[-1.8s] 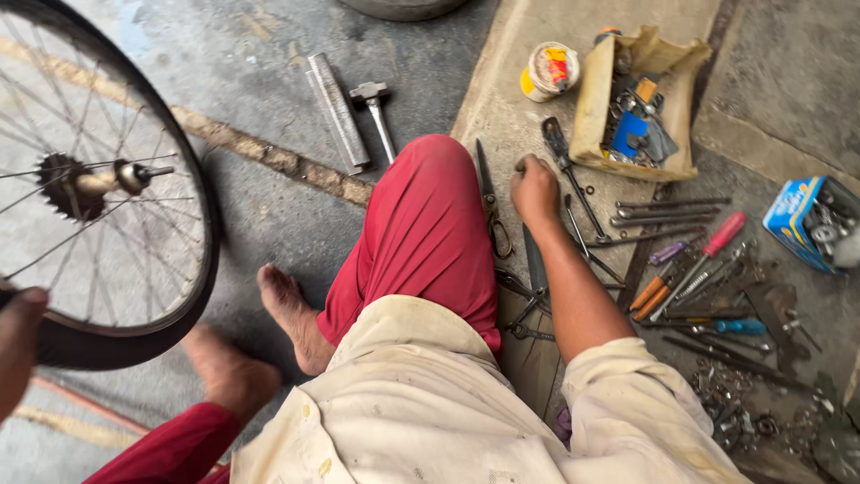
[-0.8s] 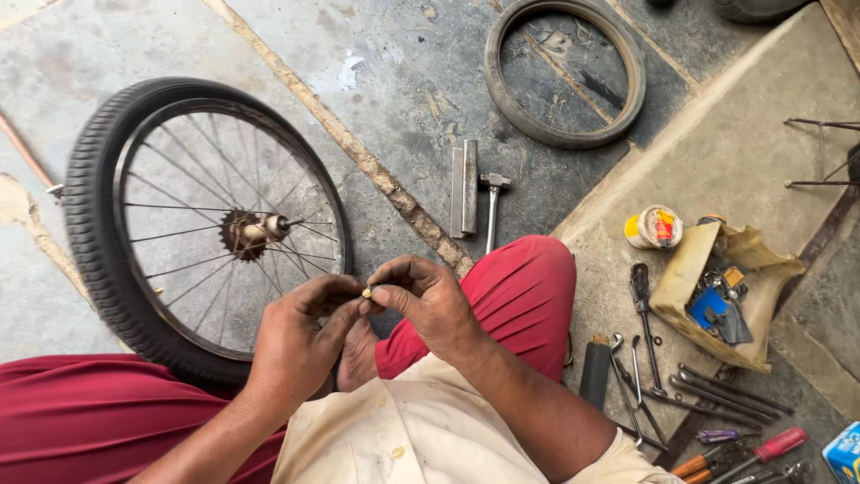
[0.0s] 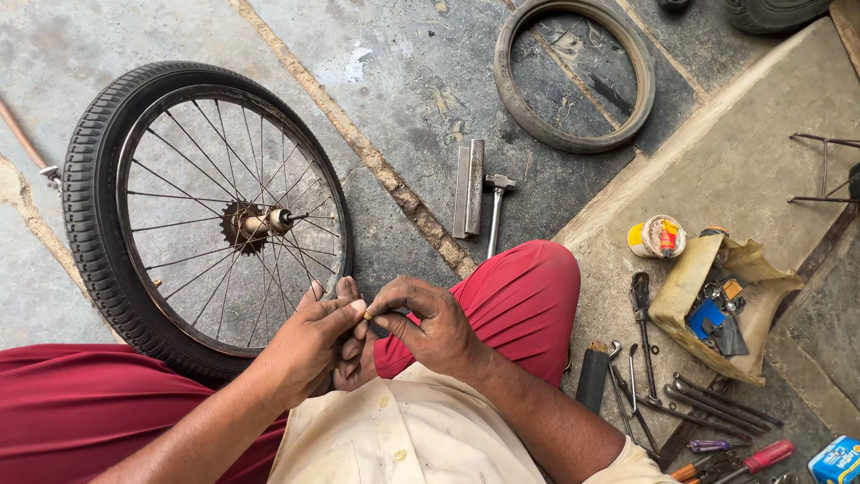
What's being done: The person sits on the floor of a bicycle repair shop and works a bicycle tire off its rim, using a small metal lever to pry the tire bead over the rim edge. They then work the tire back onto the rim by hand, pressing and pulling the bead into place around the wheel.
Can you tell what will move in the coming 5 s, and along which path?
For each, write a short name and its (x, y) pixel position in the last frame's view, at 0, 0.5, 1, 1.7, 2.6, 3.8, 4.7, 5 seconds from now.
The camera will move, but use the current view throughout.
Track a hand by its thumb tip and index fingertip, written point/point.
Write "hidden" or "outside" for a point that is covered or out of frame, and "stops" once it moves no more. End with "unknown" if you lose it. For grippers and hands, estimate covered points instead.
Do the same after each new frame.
spoked bicycle wheel with black tire: (226, 223) (226, 223) (226, 223) (226, 223) (255, 223) (243, 225) stops
small brass valve piece: (367, 315) (367, 307) (368, 303) hidden (519, 210) (191, 298) (194, 290) (192, 290)
left hand: (357, 303)/(360, 331) (359, 299)/(363, 328) (357, 297)/(367, 322) (360, 307)/(368, 312) (189, 191)/(108, 156) (140, 206)/(110, 201) (157, 204)/(105, 183) (156, 207)/(103, 181)
right hand: (378, 321)/(377, 313) (375, 316)/(380, 308) (382, 308)/(379, 294) (580, 262)/(587, 259) (533, 214)/(533, 208) (209, 284)/(201, 292) (202, 280)/(199, 294) (205, 286)/(192, 291)

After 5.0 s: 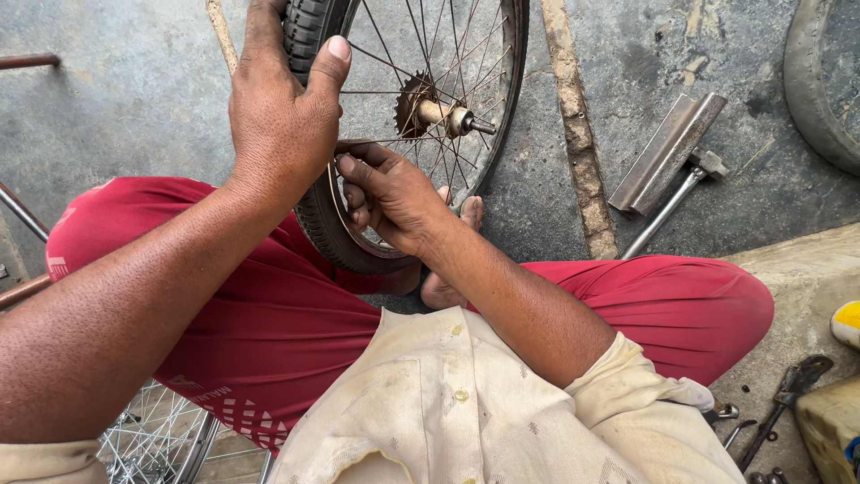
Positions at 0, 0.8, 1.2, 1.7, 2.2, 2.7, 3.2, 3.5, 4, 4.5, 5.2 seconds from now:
spoked bicycle wheel with black tire: (407, 104) (405, 102) (422, 104) (420, 105) (421, 102) (419, 104) (416, 102) (442, 100) (489, 113) (472, 108) (477, 93)
small brass valve piece: (335, 153) (333, 154) (352, 166) (344, 171) (344, 168) (341, 168) (340, 166) hidden hidden hidden hidden
left hand: (335, 51)/outside (320, 32)/outside (314, 47)/(323, 27) (294, 107)/(316, 123) (297, 107)/(304, 112) (302, 103)/(302, 116) (306, 105)/(305, 125) (396, 142)/(348, 102) (367, 162)/(369, 101) (349, 150)/(337, 123) (383, 132)/(376, 90)
right hand: (348, 155)/(333, 152) (358, 185)/(357, 156) (352, 169)/(357, 146) (345, 172)/(354, 148) (341, 172)/(351, 144) (343, 173)/(351, 146) (338, 170)/(331, 142) (378, 165)/(360, 136) (387, 152)/(383, 137) (364, 159)/(367, 132) (400, 135)/(402, 111)

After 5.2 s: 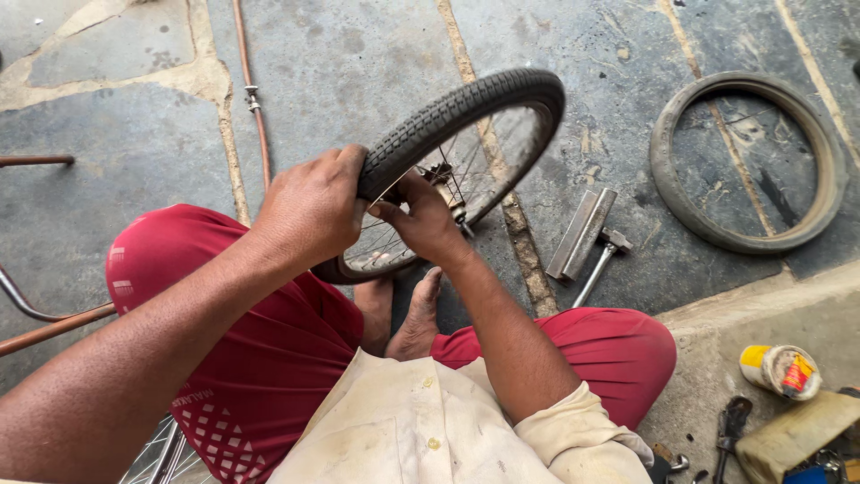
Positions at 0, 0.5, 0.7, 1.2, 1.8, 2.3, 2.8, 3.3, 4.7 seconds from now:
spoked bicycle wheel with black tire: (430, 177) (407, 198) (400, 196) (393, 195) (391, 192) (390, 192) (392, 194) (394, 193) (406, 196)
left hand: (356, 199)/(352, 169) (361, 224)/(344, 198) (351, 216)/(332, 179) (340, 194)/(321, 177) (338, 189)/(320, 182) (341, 189)/(319, 191) (343, 185)/(322, 191) (347, 189)/(320, 184) (355, 240)/(325, 205)
right hand: (370, 208)/(372, 191) (370, 224)/(363, 218) (358, 224)/(345, 204) (343, 222)/(333, 207) (336, 232)/(346, 205) (337, 234)/(343, 214) (337, 236)/(345, 214) (344, 245)/(351, 214) (360, 236)/(345, 221)

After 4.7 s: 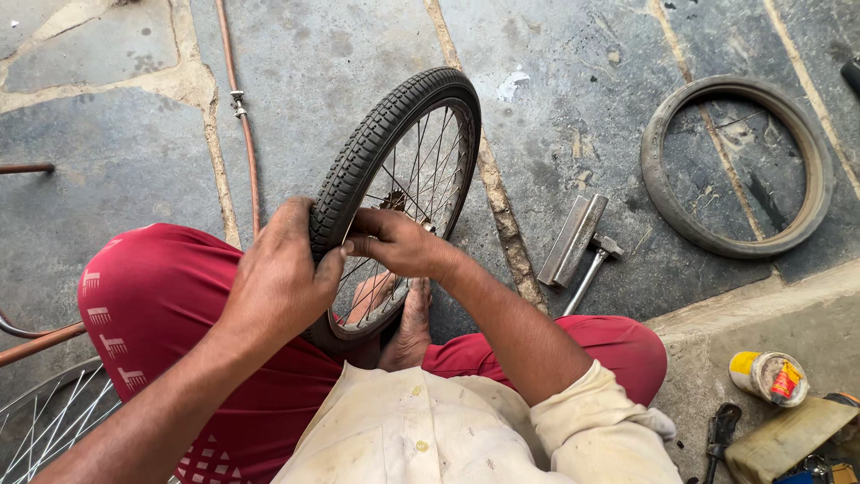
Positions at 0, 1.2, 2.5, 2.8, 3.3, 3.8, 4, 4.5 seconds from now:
spoked bicycle wheel with black tire: (394, 206) (439, 182) (470, 166) (469, 170) (473, 171) (474, 182) stops
left hand: (341, 252)/(311, 216) (461, 172)/(445, 138) (386, 180)/(381, 130) (385, 188)/(381, 139) (384, 192)/(383, 147) (392, 190)/(386, 157) (388, 194)/(385, 156) (392, 196)/(397, 157)
right hand: (347, 246)/(333, 230) (650, 396)/(659, 392) (400, 209)/(393, 206) (396, 209)/(388, 205) (390, 207)/(384, 214) (391, 210)/(387, 211) (391, 204)/(385, 209) (399, 207)/(391, 204)

